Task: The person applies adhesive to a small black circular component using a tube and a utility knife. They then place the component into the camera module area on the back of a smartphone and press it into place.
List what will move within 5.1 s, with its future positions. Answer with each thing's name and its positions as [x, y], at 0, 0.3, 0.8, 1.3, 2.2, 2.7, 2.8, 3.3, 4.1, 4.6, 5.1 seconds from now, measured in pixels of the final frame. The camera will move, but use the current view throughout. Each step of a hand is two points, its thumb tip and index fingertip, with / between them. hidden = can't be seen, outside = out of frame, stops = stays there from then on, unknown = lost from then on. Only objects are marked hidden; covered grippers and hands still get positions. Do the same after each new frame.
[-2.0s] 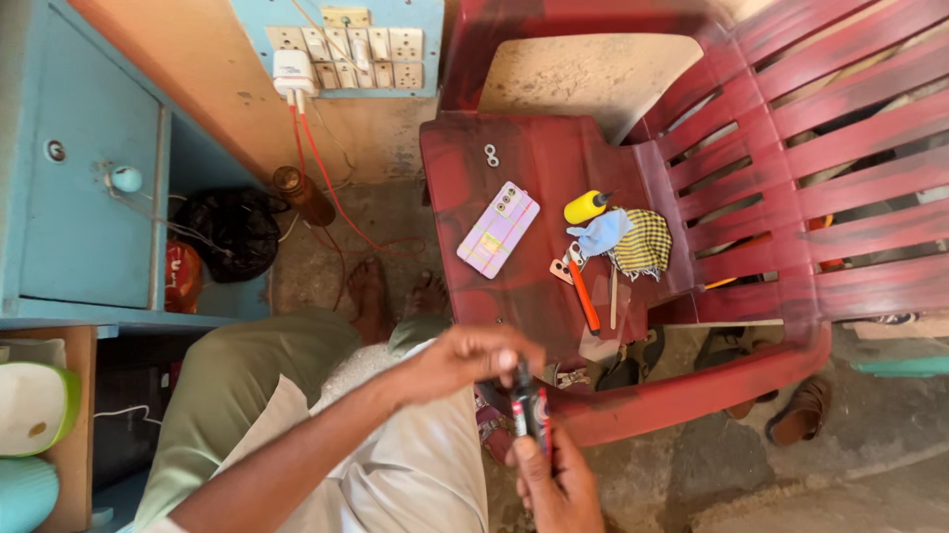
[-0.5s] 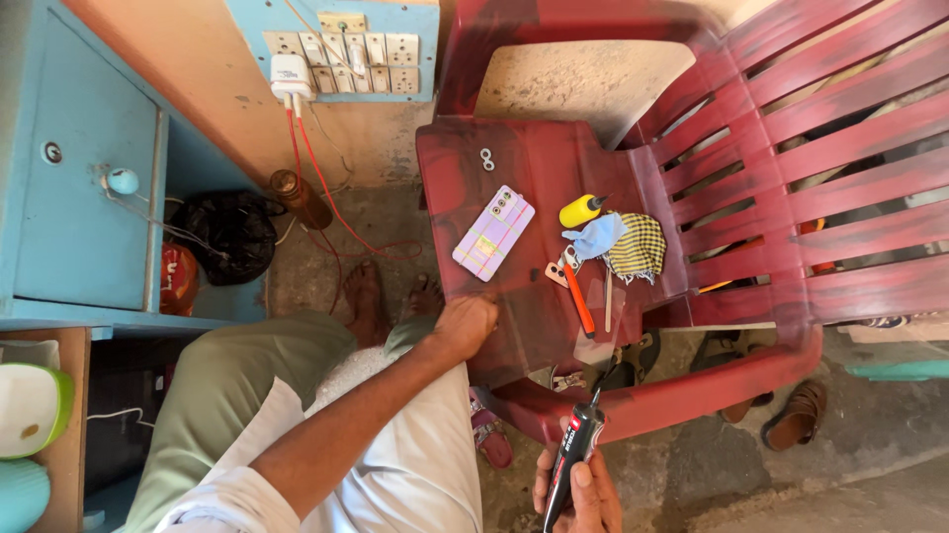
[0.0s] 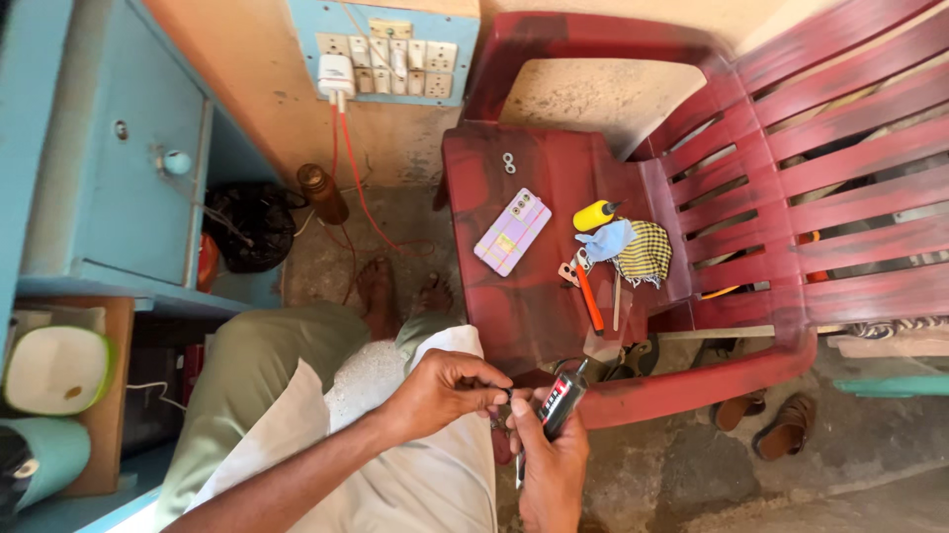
adhesive tube: [555, 410] [536, 412] [506, 408] [530, 445] [538, 432] [514, 434] [512, 435] [513, 436] stops
small black circular component: [507, 394] [492, 400] [449, 392] [423, 380] [408, 371] stops
left hand: [501, 397]/[509, 388] [480, 412]/[493, 388] [438, 400]/[455, 387] [412, 392]/[427, 374] [397, 380]/[417, 369] [403, 382]/[417, 373] stops
right hand: [520, 406]/[534, 396] [506, 406]/[523, 391] [487, 432]/[497, 385] [525, 485]/[539, 432] [542, 454]/[569, 429] [512, 456]/[545, 431] [510, 457]/[541, 430] [508, 456]/[539, 429] [509, 459]/[541, 435] stops

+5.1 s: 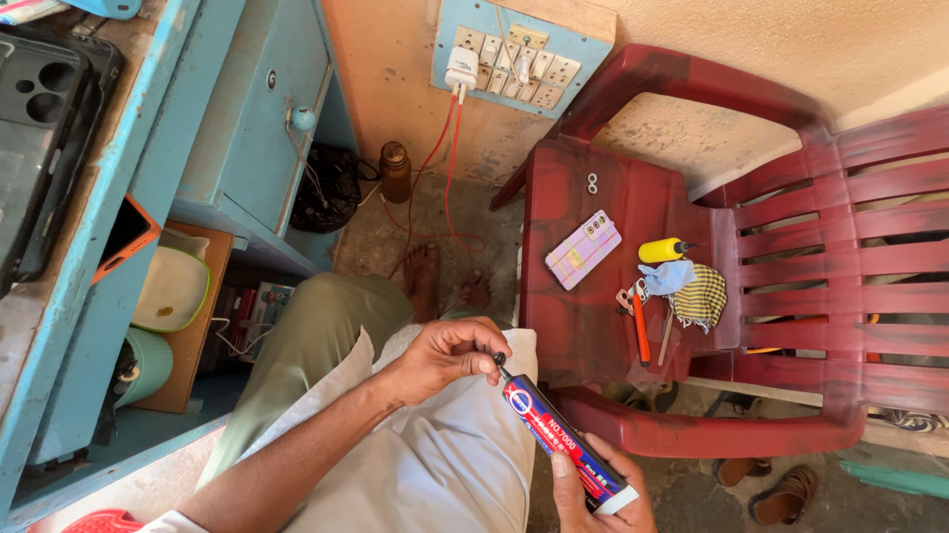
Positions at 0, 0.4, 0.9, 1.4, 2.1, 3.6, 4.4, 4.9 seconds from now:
adhesive tube: [565, 441] [565, 443] [566, 438] [583, 390] [556, 372] [502, 310] [507, 308] [498, 305]
right hand: [560, 462]/[591, 443] [561, 463]/[592, 443] [561, 457]/[591, 439] [610, 422]/[595, 397] [560, 401]/[546, 363] [622, 308]/[621, 322] [617, 327]/[615, 314] [609, 323]/[622, 307]

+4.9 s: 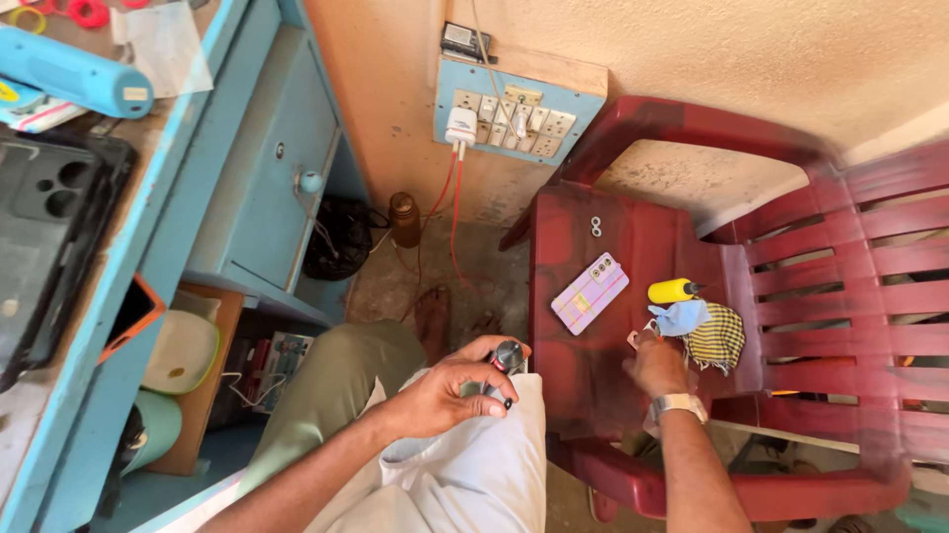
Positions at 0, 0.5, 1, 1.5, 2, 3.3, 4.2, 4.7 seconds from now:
adhesive tube: [504, 361] [487, 430] [481, 496] [471, 502] [470, 468] [488, 454] [630, 382] [633, 383]
small black circular component: [507, 403] [511, 420] [507, 439] [501, 440] hidden [488, 426] [477, 398] [512, 380]
left hand: [504, 417]/[509, 403] [508, 437]/[512, 421] [505, 456]/[508, 435] [497, 455]/[501, 438] [488, 436]/[491, 421] [476, 436]/[496, 426] [471, 403]/[486, 397] [509, 388]/[520, 382]
right hand: [628, 363]/[641, 346] [597, 383]/[590, 355] [556, 396]/[547, 373] [537, 400]/[528, 382] [532, 408]/[536, 389] [482, 429]/[500, 392] [623, 410]/[634, 392] [656, 379]/[666, 363]

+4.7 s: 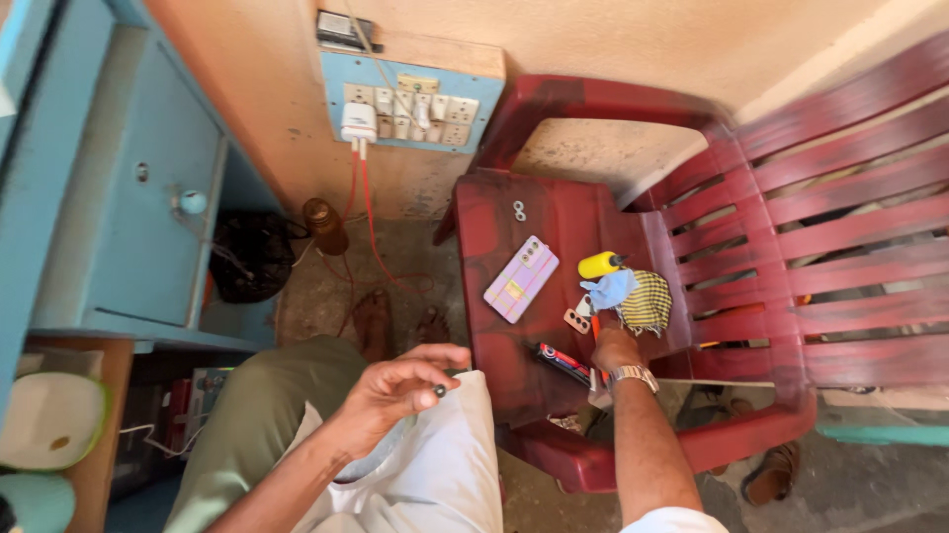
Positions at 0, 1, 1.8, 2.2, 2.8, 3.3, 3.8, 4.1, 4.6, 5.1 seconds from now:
small black circular component: [439, 389] [429, 403] [432, 411] stops
orange utility knife: [596, 329] [563, 494] [487, 522] [483, 521] [487, 521] [488, 518] [494, 518] stops
left hand: [436, 399]/[448, 389] [421, 416]/[432, 396] [421, 427]/[439, 404] [425, 428]/[442, 407] stops
right hand: [599, 354]/[608, 337] [549, 516]/[565, 477] [484, 491]/[487, 453] [480, 492]/[483, 455] [484, 493]/[484, 454] [486, 489]/[488, 451] [492, 490]/[492, 453] stops

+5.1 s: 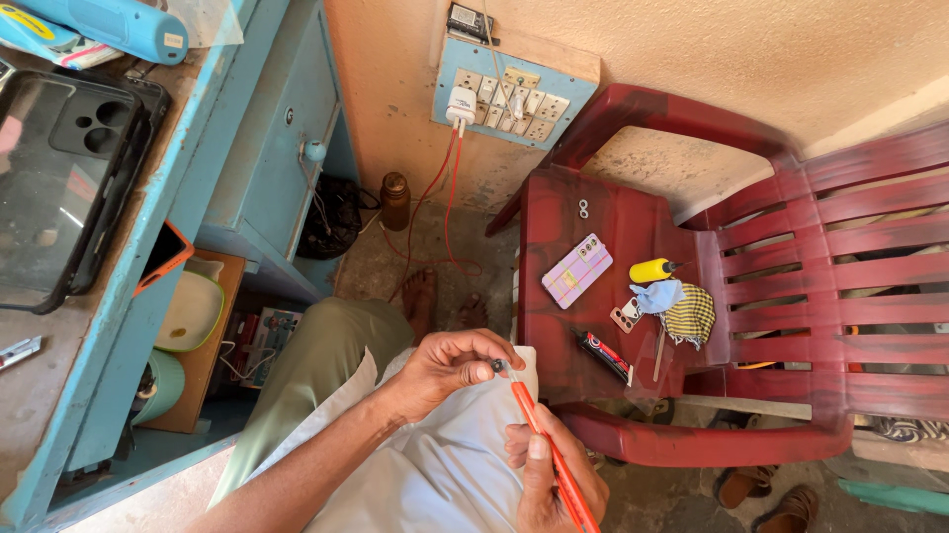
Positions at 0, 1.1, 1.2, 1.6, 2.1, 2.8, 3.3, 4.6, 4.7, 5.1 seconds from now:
right hand: [540, 438]/[544, 407] [519, 448]/[526, 415] [525, 450]/[531, 416] [549, 447]/[551, 411] [559, 453]/[558, 417] [551, 447]/[546, 414] [554, 447]/[549, 413] stops

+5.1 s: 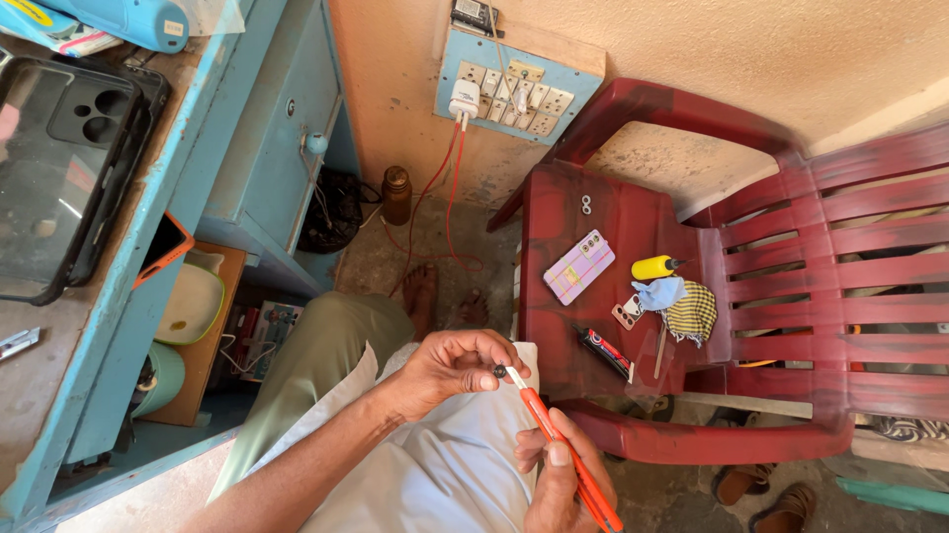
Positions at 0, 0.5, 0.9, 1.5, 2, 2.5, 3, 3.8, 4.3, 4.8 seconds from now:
small black circular component: [498, 370] [499, 371] [499, 369] [498, 368] [498, 368] [498, 370] [497, 367] [480, 352] stops
orange utility knife: [566, 455] [563, 455] [562, 457] [562, 457] [566, 455] [579, 456] [624, 446] [559, 329] [559, 328] [566, 331]
left hand: [494, 384]/[506, 368] [494, 384]/[508, 369] [497, 383]/[509, 369] [495, 381]/[505, 364] [494, 383]/[503, 365] [493, 382]/[504, 367] [490, 378]/[499, 366] [475, 363]/[484, 348] [467, 360]/[480, 349] [470, 367]/[480, 352]
right hand: [562, 450]/[559, 415] [557, 446]/[555, 412] [554, 445]/[554, 413] [558, 450]/[557, 415] [566, 454]/[562, 417] [573, 457]/[572, 419] [615, 440]/[619, 419] [567, 349]/[571, 353] [567, 350]/[572, 356] [547, 340]/[559, 338]

